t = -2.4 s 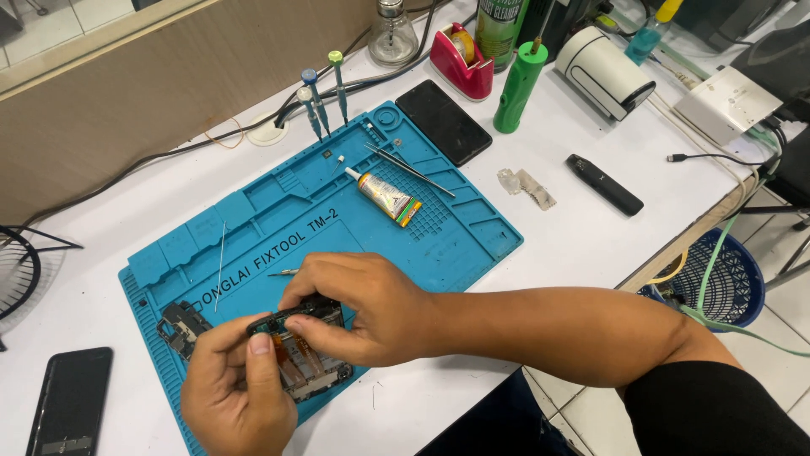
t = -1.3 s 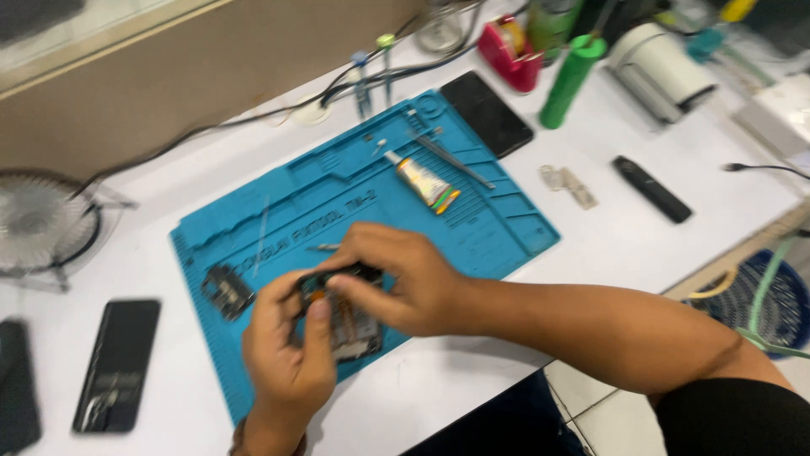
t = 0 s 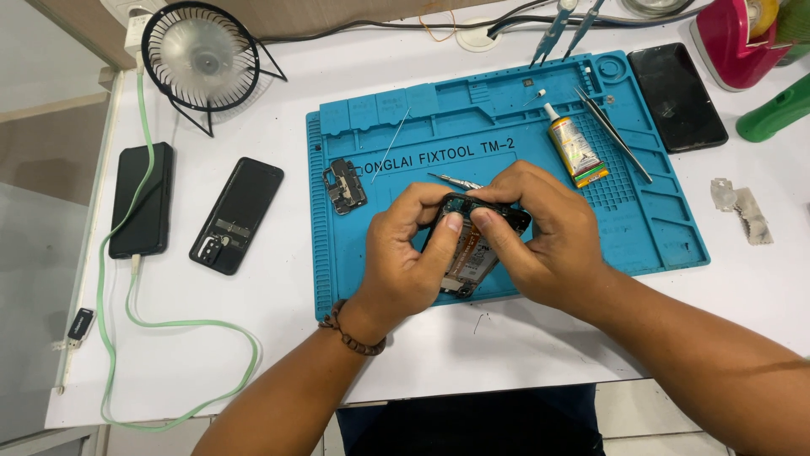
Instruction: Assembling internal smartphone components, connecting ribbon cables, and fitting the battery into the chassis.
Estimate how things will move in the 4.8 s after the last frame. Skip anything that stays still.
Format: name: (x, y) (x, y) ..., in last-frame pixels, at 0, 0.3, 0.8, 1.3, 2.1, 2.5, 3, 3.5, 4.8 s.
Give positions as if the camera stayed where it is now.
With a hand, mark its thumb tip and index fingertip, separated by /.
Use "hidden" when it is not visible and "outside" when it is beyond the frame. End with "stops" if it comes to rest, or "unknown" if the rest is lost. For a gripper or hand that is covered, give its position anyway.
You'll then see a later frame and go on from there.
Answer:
opened smartphone chassis with battery: (471, 248) (471, 248) (465, 241) (452, 227) (427, 250) stops
left hand: (455, 215)/(465, 209) (454, 217)/(463, 218) (463, 214)/(471, 214) (440, 204)/(442, 180) (431, 206)/(425, 236) (393, 175)/(400, 192) (359, 208)/(344, 153) (354, 196)/(342, 145) (373, 176)/(370, 170)
right hand: (480, 211)/(474, 200) (478, 211)/(472, 201) (484, 202)/(474, 191) (491, 180)/(482, 149) (462, 276)/(433, 202) (463, 276)/(435, 206) (462, 276)/(442, 214) (463, 277)/(442, 215) (465, 279)/(438, 205)

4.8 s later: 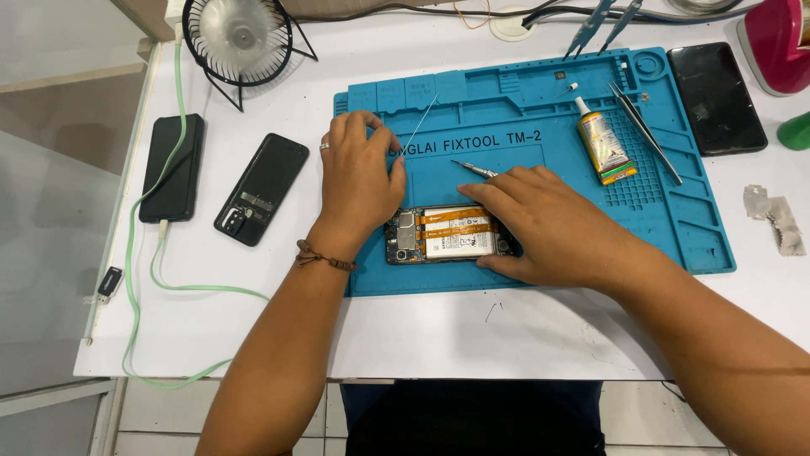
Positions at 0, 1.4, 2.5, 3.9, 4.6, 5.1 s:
opened smartphone chassis with battery: (451, 234) (454, 231) (454, 231) (461, 225) (455, 203) (456, 200)
thin white antenna cable: (419, 125) (426, 137) (474, 189) (486, 199) (496, 186) (495, 179)
left hand: (398, 160)/(395, 153) (394, 168)/(385, 173) (460, 193)/(457, 198) (438, 239)/(442, 183) (440, 200)/(432, 145) (438, 179)/(442, 159)
right hand: (481, 266)/(461, 191) (477, 225)/(477, 169) (490, 194)/(484, 193) (492, 198)/(490, 188) (506, 191)/(498, 190) (507, 186)/(496, 169)

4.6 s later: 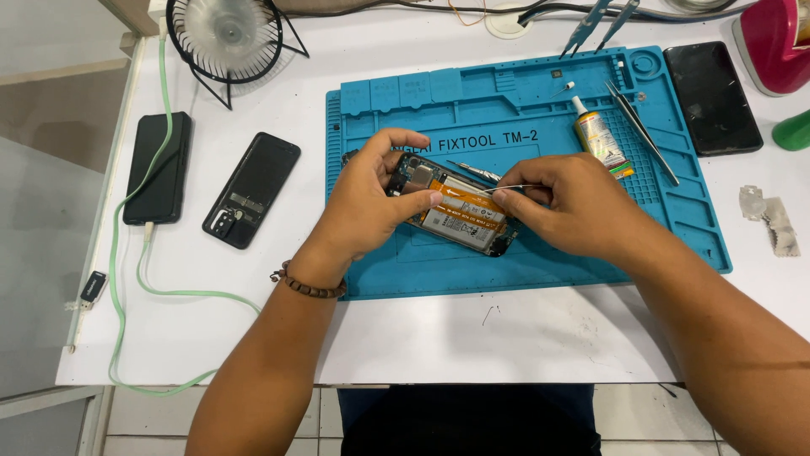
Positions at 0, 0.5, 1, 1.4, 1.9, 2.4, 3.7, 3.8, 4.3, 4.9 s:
opened smartphone chassis with battery: (453, 206) (455, 203) (456, 209) (455, 211) (461, 215) (465, 218) (468, 222) stops
thin white antenna cable: (496, 189) (498, 182) (497, 195) (497, 187) (487, 196) (487, 201) (496, 207) stops
left hand: (437, 202)/(429, 146) (435, 182)/(439, 160) (437, 196)/(452, 170) (434, 191)/(454, 161) (442, 199)/(460, 178) (448, 200)/(463, 184) (456, 204)/(468, 192) (456, 204)/(468, 193) (457, 213)/(471, 199) (456, 212)/(468, 201)
right hand: (505, 194)/(497, 192) (506, 188)/(495, 171) (498, 200)/(491, 187) (502, 196)/(495, 192) (507, 188)/(491, 196) (501, 197)/(490, 200) (499, 209)/(491, 199) stops

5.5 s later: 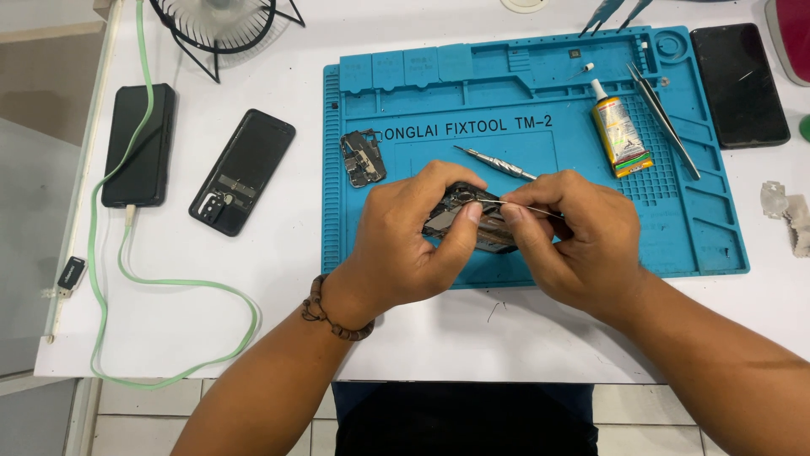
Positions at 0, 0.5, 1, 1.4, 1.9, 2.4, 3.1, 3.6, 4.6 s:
opened smartphone chassis with battery: (482, 223) (483, 224) (483, 223) (480, 222) (476, 222) (472, 215) (476, 214) (473, 212) (482, 184)
thin white antenna cable: (511, 203) (511, 204) (510, 204) (508, 208) (497, 211) (492, 199) (489, 193) (488, 194) (491, 157)
left hand: (471, 207)/(486, 192) (473, 205)/(485, 193) (472, 206)/(485, 193) (467, 204)/(482, 193) (457, 203)/(473, 194) (452, 187)/(467, 180) (462, 185)/(465, 175) (465, 183)/(456, 173) (441, 156)/(428, 158)
right hand: (513, 201)/(507, 196) (513, 201)/(507, 196) (511, 202)/(504, 199) (507, 205)/(502, 200) (499, 208)/(489, 203) (503, 200)/(492, 188) (506, 191)/(497, 182) (500, 197)/(489, 183) (524, 180)/(527, 125)

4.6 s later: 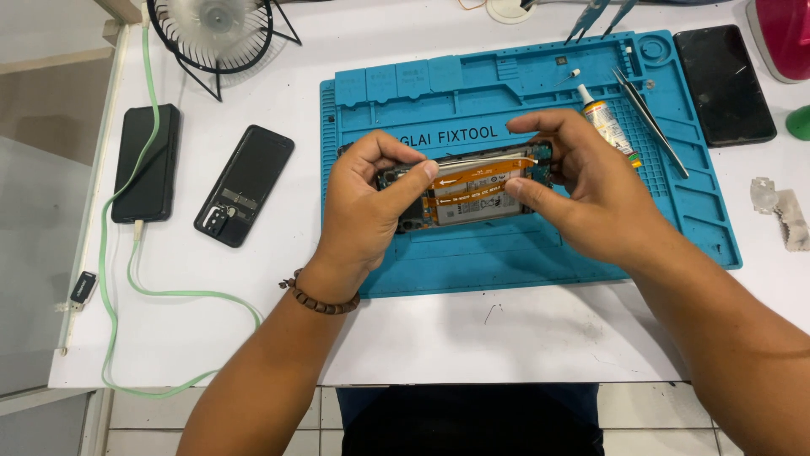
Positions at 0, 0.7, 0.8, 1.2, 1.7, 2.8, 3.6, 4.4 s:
opened smartphone chassis with battery: (471, 189) (483, 206) (481, 213) (481, 221) (486, 227) (488, 222) stops
thin white antenna cable: (478, 162) (485, 175) (484, 177) (485, 186) (487, 197) hidden hidden hidden
left hand: (430, 163)/(418, 165) (464, 184)/(456, 194) (468, 187)/(475, 183) (471, 192)/(466, 209) (476, 201)/(482, 213) (481, 215)/(484, 217) stops
right hand: (511, 183)/(512, 131) (511, 188)/(501, 144) (510, 193)/(498, 150) (503, 206)/(488, 163) (504, 221)/(491, 173) (495, 236)/(503, 172) (514, 221)/(531, 196) (514, 217)/(533, 199)

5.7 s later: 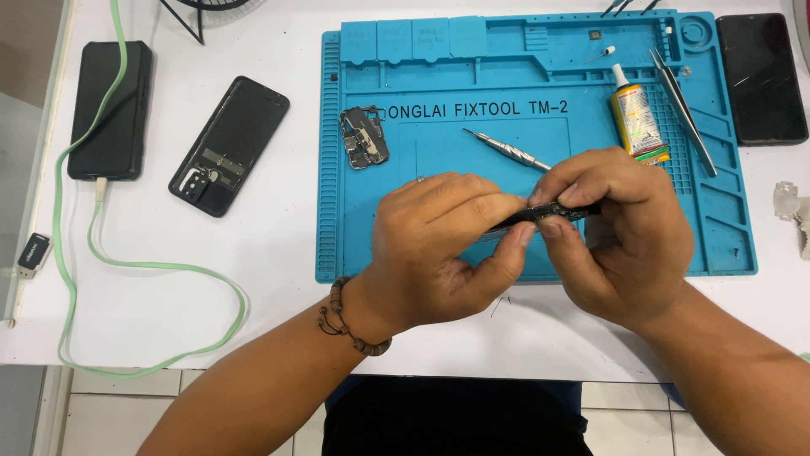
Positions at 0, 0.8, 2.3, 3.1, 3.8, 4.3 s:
opened smartphone chassis with battery: (529, 215) (531, 218) (525, 221) (524, 212) (516, 196) (513, 191)
thin white antenna cable: hidden hidden hidden hidden (503, 191) (510, 176)
left hand: (526, 223)/(525, 215) (530, 224)/(522, 219) (524, 224)/(512, 220) (515, 216)/(531, 203) (478, 190)/(528, 174) (476, 192)/(528, 158)
right hand: (548, 212)/(577, 200) (550, 222)/(568, 204) (538, 227)/(563, 216) (551, 206)/(569, 188) (563, 166)/(584, 153) (566, 154)/(575, 141)

